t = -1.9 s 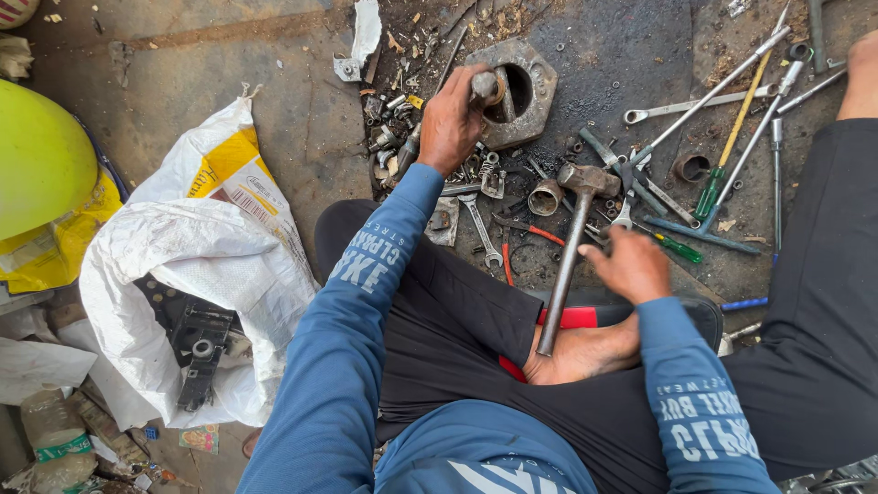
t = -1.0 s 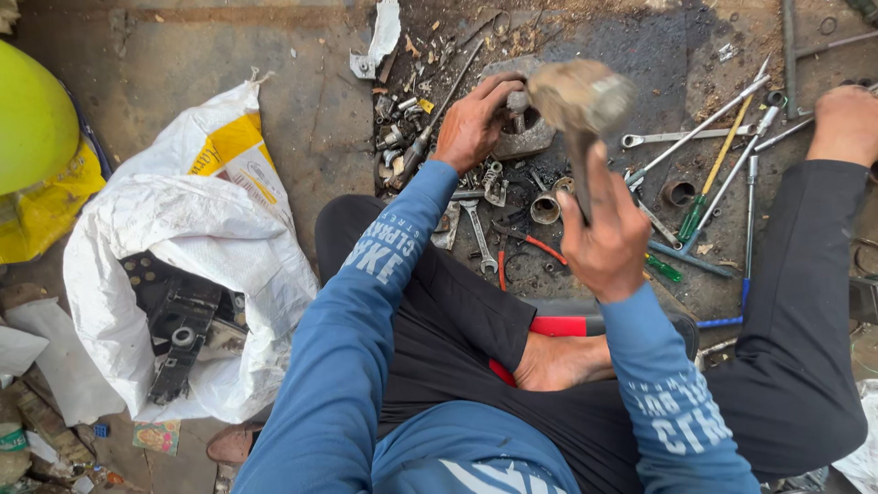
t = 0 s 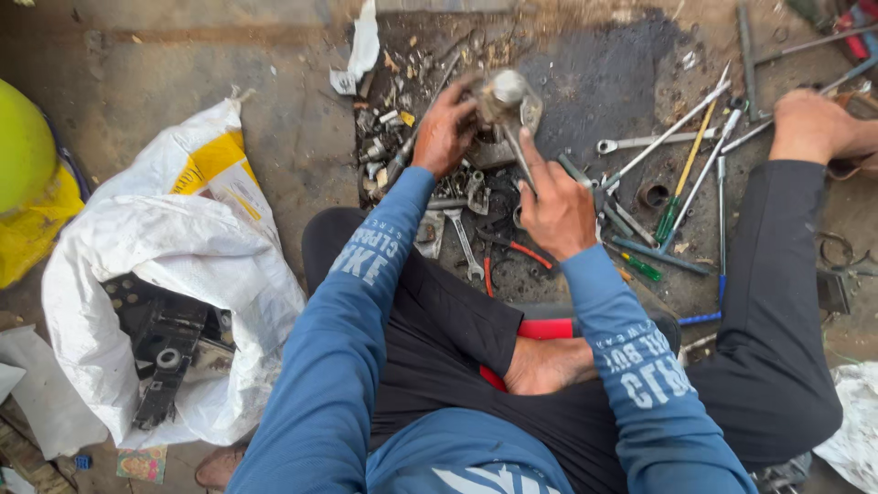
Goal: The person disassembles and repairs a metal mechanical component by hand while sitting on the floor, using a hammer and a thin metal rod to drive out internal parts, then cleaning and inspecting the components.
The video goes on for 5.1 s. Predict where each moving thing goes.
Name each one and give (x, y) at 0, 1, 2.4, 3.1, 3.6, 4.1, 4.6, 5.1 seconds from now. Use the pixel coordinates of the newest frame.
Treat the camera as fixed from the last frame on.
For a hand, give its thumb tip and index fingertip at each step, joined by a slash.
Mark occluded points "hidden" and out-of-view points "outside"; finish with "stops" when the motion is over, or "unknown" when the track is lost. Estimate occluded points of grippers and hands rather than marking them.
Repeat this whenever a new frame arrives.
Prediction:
metal-handled sledge hammer: (513, 126) (572, 258) outside stops
copper wire coil on a bobbin: (479, 119) (462, 109) (504, 356) (534, 424) (537, 398) (486, 370) (480, 370) (426, 284)
dark steel shaft: hidden (426, 94) (469, 314) (500, 377) (498, 357) (412, 371) (400, 373) (372, 279)
left hand: (480, 125)/(493, 98) (427, 100)/(448, 95) (454, 327)/(498, 297) (477, 394)/(530, 362) (471, 375)/(522, 339) (429, 378)/(454, 352) (396, 385)/(432, 348) (403, 274)/(389, 260)
right hand: (527, 180)/(536, 126) (553, 264)/(561, 240) (562, 362)/(570, 370) (576, 387)/(583, 385) (600, 388)/(603, 382) (527, 341)/(525, 338) (522, 347)/(523, 340) (602, 221)/(612, 207)

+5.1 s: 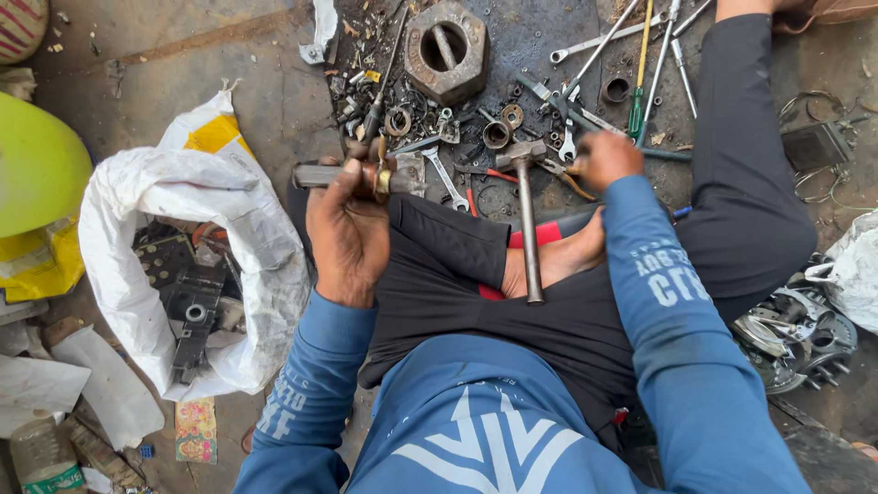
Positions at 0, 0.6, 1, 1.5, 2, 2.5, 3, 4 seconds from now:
metal-handled sledge hammer: (525, 206) (525, 206) (525, 206) (525, 206) (525, 206) (525, 206) (525, 206) (504, 195)
copper wire coil on a bobbin: (375, 178) (402, 177) (410, 175) (422, 177) (427, 180) (414, 179) (439, 179) (436, 141)
dark steel shaft: (327, 176) (355, 165) (370, 159) (380, 161) (385, 164) (376, 151) (448, 155) (456, 166)
orange-handled pliers: (565, 173) (585, 163) (526, 178) (478, 219) (482, 210) (527, 187) (559, 145) (555, 179)
left hand: (350, 166)/(339, 162) (376, 167)/(363, 139) (374, 157)/(398, 144) (392, 157)/(406, 149) (402, 163)/(404, 148) (394, 165)/(396, 123) (454, 183)/(440, 154) (436, 154)/(434, 125)
right hand: (574, 157)/(580, 142) (588, 172)/(599, 161) (528, 201)/(512, 167) (497, 211)/(488, 182) (489, 205)/(501, 184) (517, 204)/(503, 196) (555, 168)/(569, 159) (519, 173)/(523, 180)

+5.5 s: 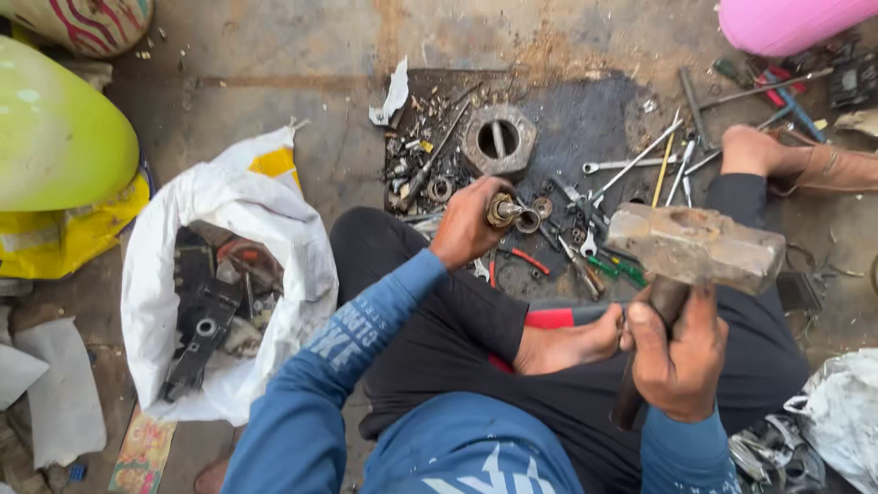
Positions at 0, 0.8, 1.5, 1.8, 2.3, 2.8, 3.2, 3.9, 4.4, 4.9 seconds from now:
metal-handled sledge hammer: (672, 288) (661, 306) (738, 360) (640, 289) (571, 299) (567, 293) (564, 296) (552, 299) stops
copper wire coil on a bobbin: (501, 210) (510, 214) (520, 167) (440, 135) (478, 232) (496, 247) (494, 263) (512, 277) (524, 272) (534, 279)
dark steel shaft: (510, 210) (530, 218) (473, 185) (450, 172) (412, 150) stops
left hand: (514, 218)/(510, 189) (512, 226)/(512, 199) (540, 182)/(521, 164) (465, 159)/(455, 134) (485, 261)/(489, 224) (497, 278)/(506, 221) (494, 288)/(496, 239) (499, 294)/(514, 257) (526, 293)/(533, 246) (543, 301)/(538, 254)
right hand: (639, 304)/(664, 262) (622, 311)/(629, 293) (672, 346)/(681, 327) (617, 282)/(619, 278) (567, 271)/(567, 275) (567, 267)/(565, 271) (562, 275)/(584, 271) (530, 294)/(535, 260) (550, 281)/(559, 272) (561, 307)/(556, 312)

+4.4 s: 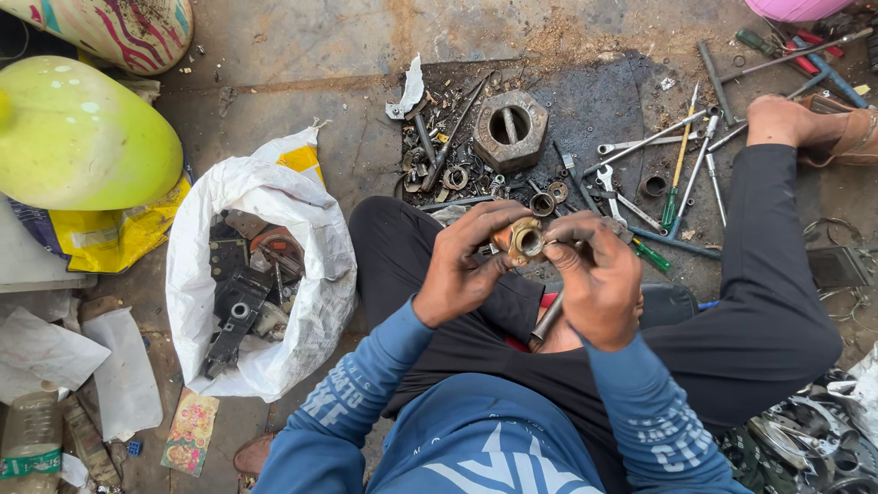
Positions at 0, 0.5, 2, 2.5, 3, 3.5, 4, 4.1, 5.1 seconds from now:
copper wire coil on a bobbin: (520, 239) (529, 245) (545, 264) (474, 211) (449, 213) (400, 210) (381, 180) (388, 187) (390, 180)
left hand: (524, 260)/(525, 212) (541, 268)/(536, 223) (534, 246)/(544, 244) (476, 212)/(482, 208) (436, 210)/(448, 206) (398, 205)/(400, 202) (390, 178)/(373, 172) (396, 186)/(380, 179) (396, 179)/(382, 172)
right hand: (546, 247)/(554, 238) (556, 271)/(547, 272) (570, 242)/(570, 243) (627, 210)/(627, 199) (603, 233)/(608, 227) (551, 233)/(555, 226) (562, 209)/(575, 209) (559, 215)/(576, 213) (552, 162)/(558, 158)

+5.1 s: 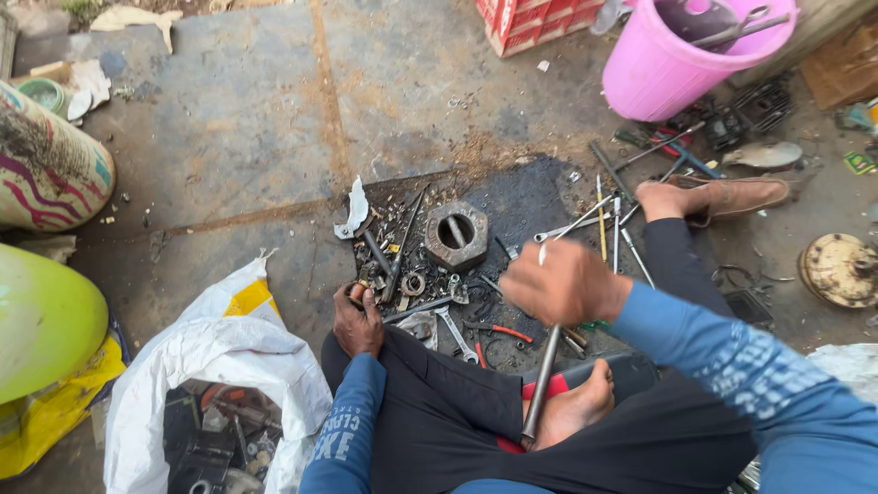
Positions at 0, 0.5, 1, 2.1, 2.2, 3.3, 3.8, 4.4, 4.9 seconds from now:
copper wire coil on a bobbin: (359, 292) (350, 288) (384, 289) (433, 332) (430, 334) (488, 314) (504, 314) (519, 326) (531, 337)
orange-handled pliers: (572, 338) (572, 338) (572, 338) (574, 328) (579, 331) (565, 364) (591, 351) (577, 342) (581, 344)
left hand: (366, 291)/(350, 285) (357, 283)/(340, 282) (389, 290)/(386, 281) (426, 330)/(436, 322) (424, 331)/(433, 322) (504, 335)/(495, 300) (506, 323)/(514, 314) (521, 334)/(533, 329) (550, 356)/(542, 335)
right hand: (530, 271)/(535, 269) (614, 72)/(621, 68) (635, 268)/(635, 269) (583, 341)/(589, 328) (590, 342)/(597, 327) (554, 386)/(530, 360) (563, 347)/(574, 341) (552, 341)/(574, 337) (563, 333)/(570, 305)

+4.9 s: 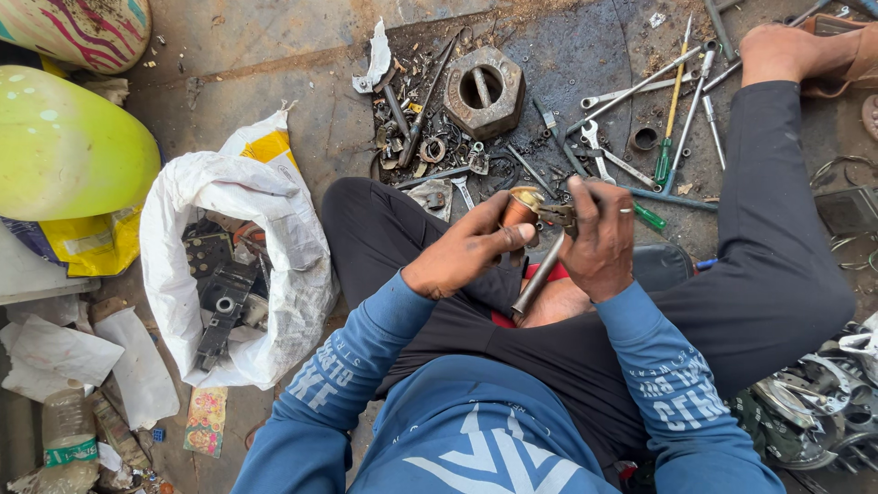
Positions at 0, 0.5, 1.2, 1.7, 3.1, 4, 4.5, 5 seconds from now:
copper wire coil on a bobbin: (519, 210) (509, 210) (508, 204) (514, 191) (517, 176) (529, 171) (528, 180) (503, 179)
orange-handled pliers: (560, 214) (543, 220) (537, 238) (538, 228) (531, 230) (544, 209) (553, 217) (564, 216)
left hand: (531, 229)/(536, 211) (537, 243)/(524, 210) (509, 231)/(517, 199) (510, 221)/(521, 186) (509, 181)/(511, 166) (519, 175)/(510, 174) (528, 207)/(523, 178) (505, 196)/(509, 168)
right hand: (572, 214)/(573, 177) (546, 223)/(563, 204) (525, 268)/(525, 255) (523, 253)/(521, 238) (526, 252)/(521, 247) (534, 232)/(547, 203) (536, 246)/(537, 253) (553, 238)/(551, 200)

